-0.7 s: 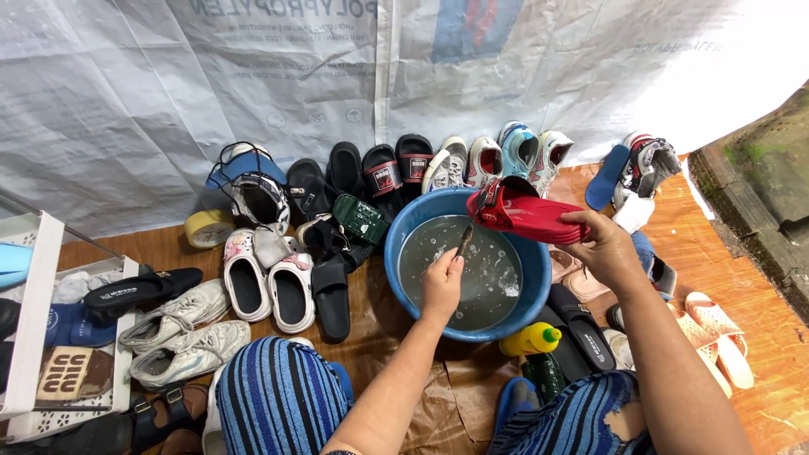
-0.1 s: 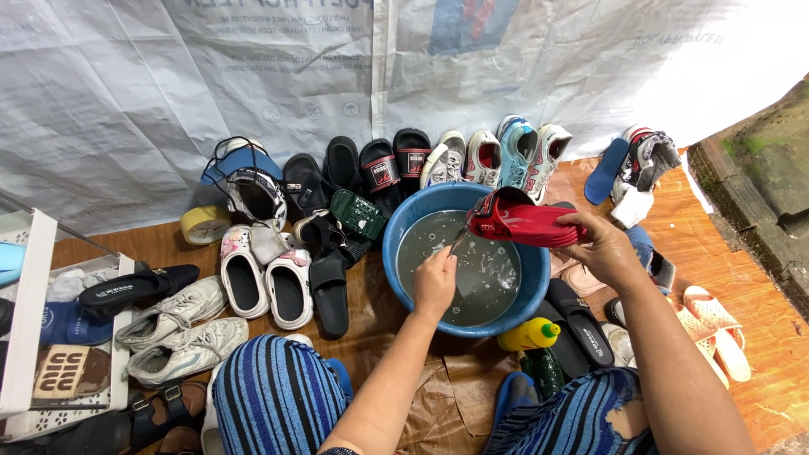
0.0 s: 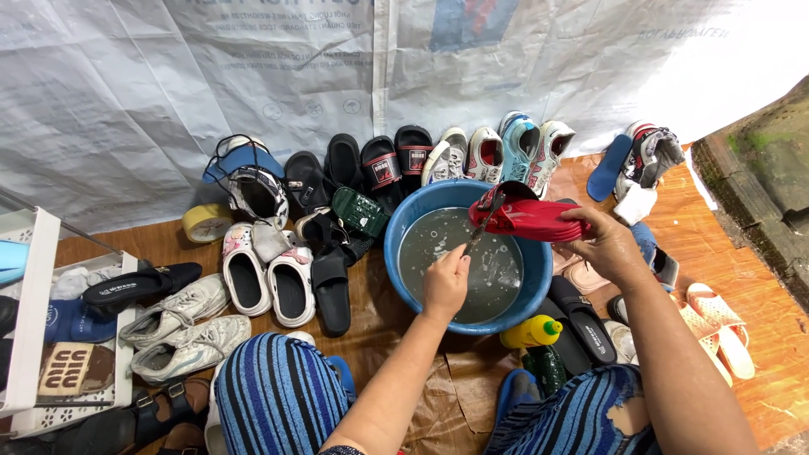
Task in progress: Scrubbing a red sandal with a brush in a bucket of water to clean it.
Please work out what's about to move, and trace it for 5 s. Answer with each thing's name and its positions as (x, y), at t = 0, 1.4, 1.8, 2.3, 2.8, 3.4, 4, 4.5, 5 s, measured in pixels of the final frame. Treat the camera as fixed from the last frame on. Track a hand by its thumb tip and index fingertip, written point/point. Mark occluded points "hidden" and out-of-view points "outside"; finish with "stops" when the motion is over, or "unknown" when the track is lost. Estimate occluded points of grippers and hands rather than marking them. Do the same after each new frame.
red sandal: (525, 215) (527, 219) (529, 216) (533, 214) (524, 216) (522, 220) (523, 219) (535, 218) (552, 215)
thin dark scrubbing brush: (478, 233) (470, 241) (469, 240) (470, 237) (458, 232) (526, 246) (543, 255) (500, 245) (481, 269)
left hand: (466, 257)/(465, 245) (466, 269)/(463, 258) (462, 267)/(460, 257) (465, 264)/(461, 254) (452, 261)/(450, 253) (511, 280)/(509, 262) (523, 288)/(521, 269) (486, 280)/(486, 267) (469, 288)/(467, 289)
right hand: (558, 246)/(564, 214) (556, 241)/(566, 225) (555, 235)/(566, 226) (559, 231)/(569, 225) (555, 233)/(564, 225) (553, 243)/(561, 229) (553, 243)/(562, 228) (554, 242)/(566, 226) (571, 240)/(582, 223)

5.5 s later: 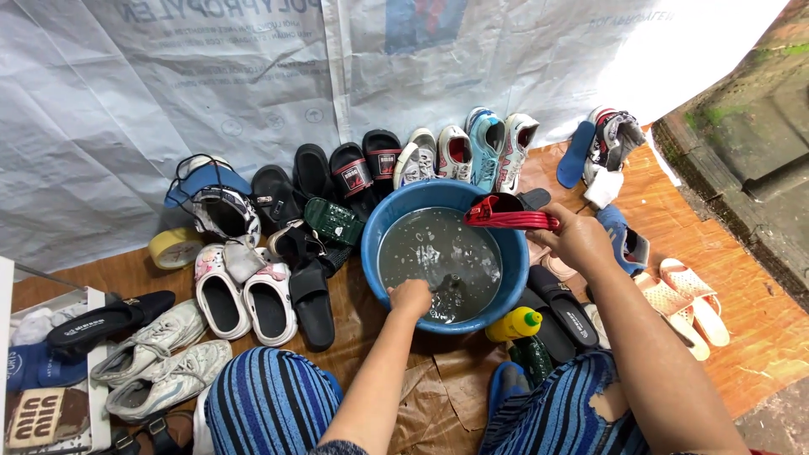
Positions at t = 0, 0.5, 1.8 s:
thin dark scrubbing brush: (439, 287) (482, 240) (492, 242)
left hand: (423, 294)/(424, 298) (472, 270)/(470, 257) (479, 276)/(477, 261)

